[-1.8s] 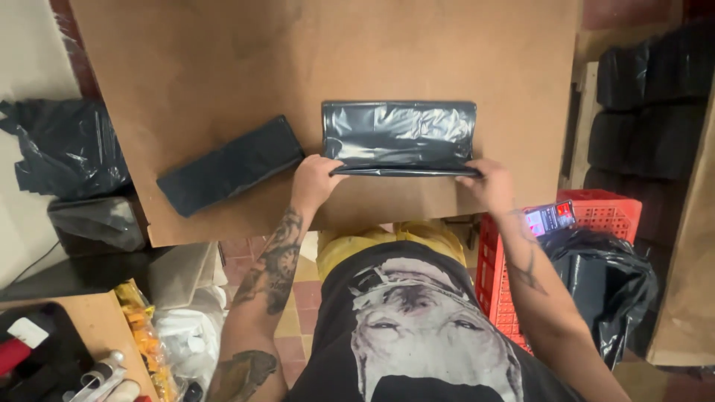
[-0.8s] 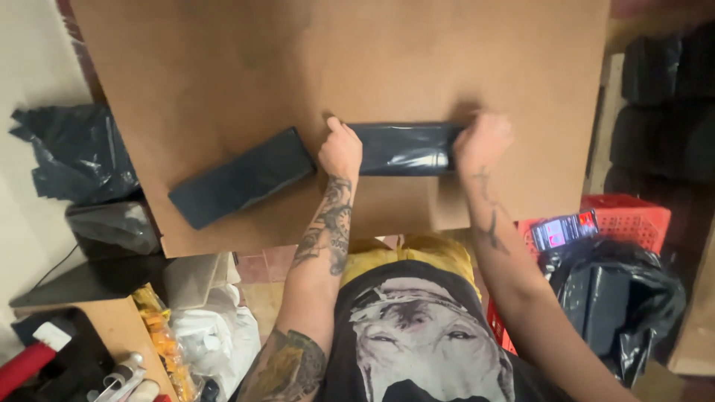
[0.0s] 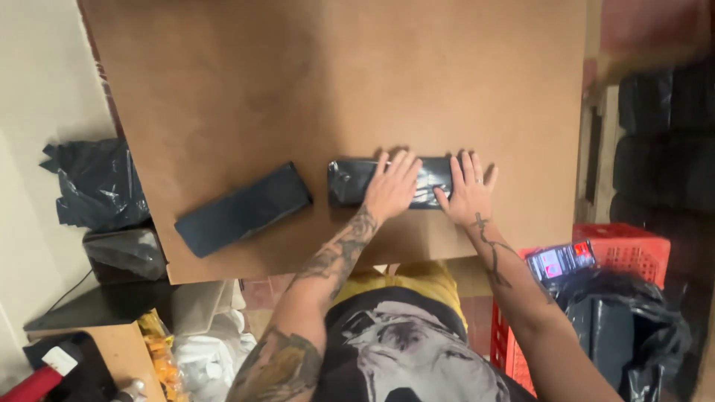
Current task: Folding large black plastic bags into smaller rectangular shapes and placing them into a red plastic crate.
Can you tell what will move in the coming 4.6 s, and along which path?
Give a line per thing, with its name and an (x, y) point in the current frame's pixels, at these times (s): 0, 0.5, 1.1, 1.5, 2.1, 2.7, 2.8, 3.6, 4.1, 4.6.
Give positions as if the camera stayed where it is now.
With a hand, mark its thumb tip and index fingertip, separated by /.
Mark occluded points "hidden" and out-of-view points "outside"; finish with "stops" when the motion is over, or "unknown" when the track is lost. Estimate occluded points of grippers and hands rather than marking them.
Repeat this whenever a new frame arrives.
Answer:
narrow folded black plastic bag: (397, 183) (410, 183) (284, 220) (242, 211) (246, 212) (244, 213) (245, 214) (260, 214) (269, 238) (373, 313)
left hand: (416, 182)/(421, 160) (369, 188)/(355, 162) (213, 239)/(199, 232) (172, 223)/(164, 219) (189, 213)/(186, 215) (199, 210)/(192, 211) (200, 210)/(192, 210) (226, 233)/(220, 203) (227, 213)/(210, 201) (324, 274)/(320, 266)
right hand: (434, 190)/(452, 157) (463, 187)/(462, 151) (337, 187)/(341, 166) (284, 181)/(299, 169) (274, 186)/(300, 174) (266, 215)/(254, 180) (285, 210)/(277, 172) (297, 212)/(302, 178) (305, 238)/(327, 225) (426, 336)/(432, 323)

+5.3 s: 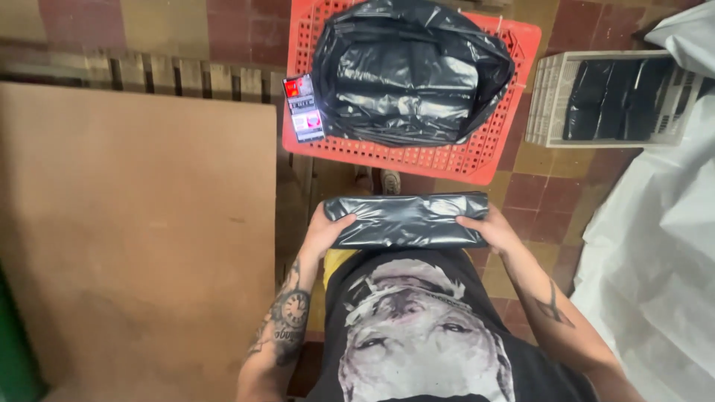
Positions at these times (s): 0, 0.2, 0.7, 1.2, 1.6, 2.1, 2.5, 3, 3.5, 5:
narrow folded black plastic bag: (407, 221) (427, 169) (411, 142) (431, 146) (415, 104) (415, 68) stops
left hand: (358, 220)/(337, 203) (372, 157)/(350, 127) (362, 128)/(347, 98) (382, 121)/(367, 102) (363, 71)/(347, 52) (365, 48)/(339, 43) (364, 34)/(335, 39) (364, 38)/(335, 39) (365, 41)/(338, 36) (394, 78)/(394, 70)
right hand: (455, 219)/(468, 202) (476, 185)/(498, 166) (460, 178)/(489, 159) (473, 175)/(499, 157) (461, 125)/(482, 108) (466, 70)/(485, 47) (464, 64)/(491, 47) (462, 68)/(488, 53) (466, 71)/(493, 49) (464, 93)/(460, 65)

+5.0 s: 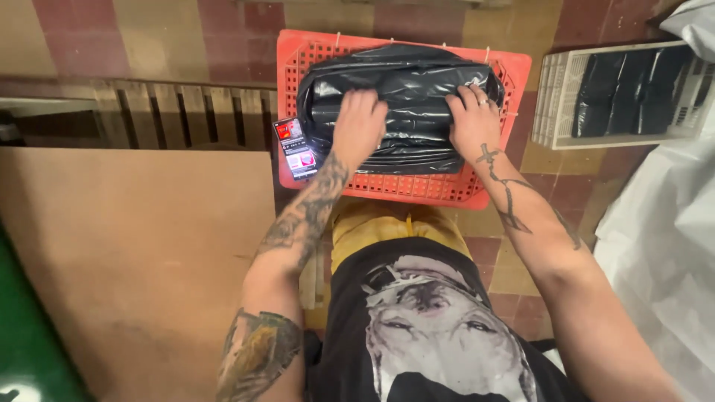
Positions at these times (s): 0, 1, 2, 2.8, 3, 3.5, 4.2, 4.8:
narrow folded black plastic bag: (402, 103) (395, 155) stops
large open black garbage bag: (399, 111) (399, 111) (407, 124) (409, 136) (404, 134) (405, 122) (400, 120) (395, 120)
left hand: (382, 116)/(382, 109) (419, 181)/(426, 153) (415, 170)/(435, 142) (432, 186)/(455, 162) (438, 177)/(454, 160) (319, 143)/(317, 133) (322, 165)/(322, 158) (324, 171)/(323, 170)
right hand: (454, 123)/(448, 98) (450, 166)/(439, 156) (485, 141)/(484, 142) (475, 157)/(478, 149) (475, 161)/(478, 148) (355, 182)/(339, 159) (341, 167)/(335, 138) (335, 183)/(326, 155)

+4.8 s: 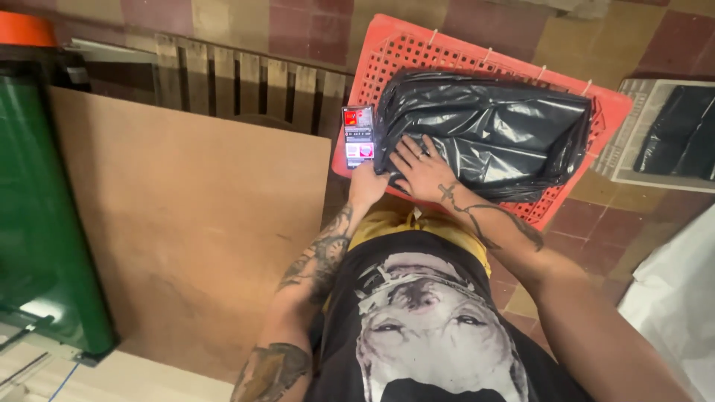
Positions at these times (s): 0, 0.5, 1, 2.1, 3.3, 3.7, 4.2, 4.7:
large open black garbage bag: (483, 134) (486, 136) (482, 129) (503, 138) (395, 187) stops
flat black plastic bag: hidden hidden hidden hidden (141, 314) (146, 333) (193, 357) (189, 381)
flat black plastic bag: hidden hidden hidden hidden hidden (142, 235) (186, 250) (186, 250)
left hand: (388, 170)/(386, 169) (386, 175)/(382, 173) (555, 152)/(580, 111) (437, 132)/(411, 125) (141, 311)/(141, 299) (198, 341)/(206, 336) (250, 364)/(247, 358) outside
right hand: (396, 183)/(393, 154) (407, 167)/(410, 152) (591, 129)/(616, 142) (430, 125)/(434, 102) unknown

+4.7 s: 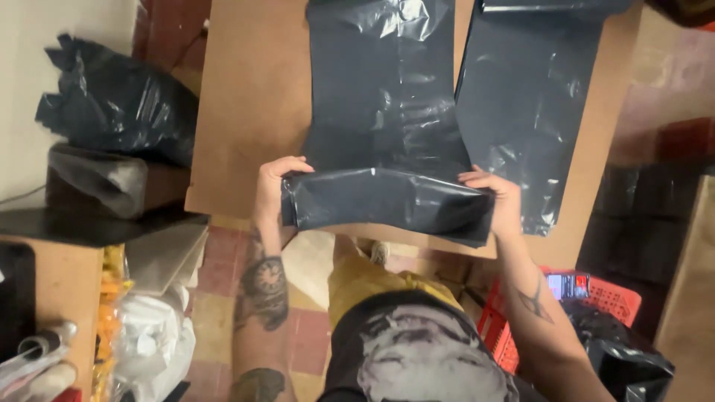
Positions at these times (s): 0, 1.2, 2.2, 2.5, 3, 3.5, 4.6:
flat black plastic bag: (385, 123) (349, 138) (354, 109) (352, 122) stops
flat black plastic bag: (531, 112) (531, 112) (531, 112) (531, 112) (531, 112) (531, 112) (517, 151)
left hand: (304, 173)/(311, 172) (302, 113)/(279, 104) (324, 94)/(312, 66) (354, 122)/(358, 101) (354, 179)/(359, 159) (335, 207)/(343, 197) (460, 218)/(481, 188)
right hand: (459, 202)/(465, 193) (396, 113)/(417, 110) (391, 101)/(414, 78) (367, 125)/(370, 100) (363, 174)/(364, 150) (367, 236)/(366, 216) (461, 242)/(456, 245)

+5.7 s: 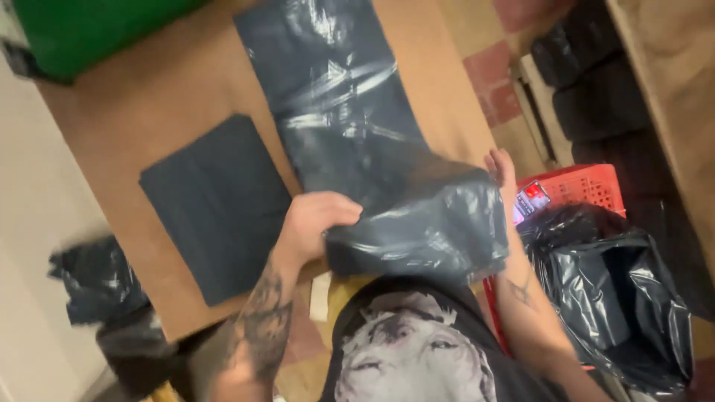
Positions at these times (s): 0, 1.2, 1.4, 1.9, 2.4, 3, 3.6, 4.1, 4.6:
flat black plastic bag: (363, 151) (371, 225) (374, 215) (379, 178) (381, 181) (379, 153) (394, 179) (397, 176) (403, 174)
left hand: (339, 219)/(359, 221) (302, 359)/(310, 314) (303, 286)/(303, 272) (312, 159)/(308, 162) (321, 163)/(312, 161) (315, 133)/(306, 125) (328, 190)/(334, 185) (362, 177)/(364, 170) (342, 174)/(325, 157)
right hand: (459, 183)/(491, 158) (466, 287)/(467, 280) (459, 243)/(456, 235) (418, 139)/(425, 136) (404, 136)/(419, 123) (411, 108)/(416, 92) (445, 169)/(439, 168) (416, 165)/(404, 154) (421, 162)/(426, 132)

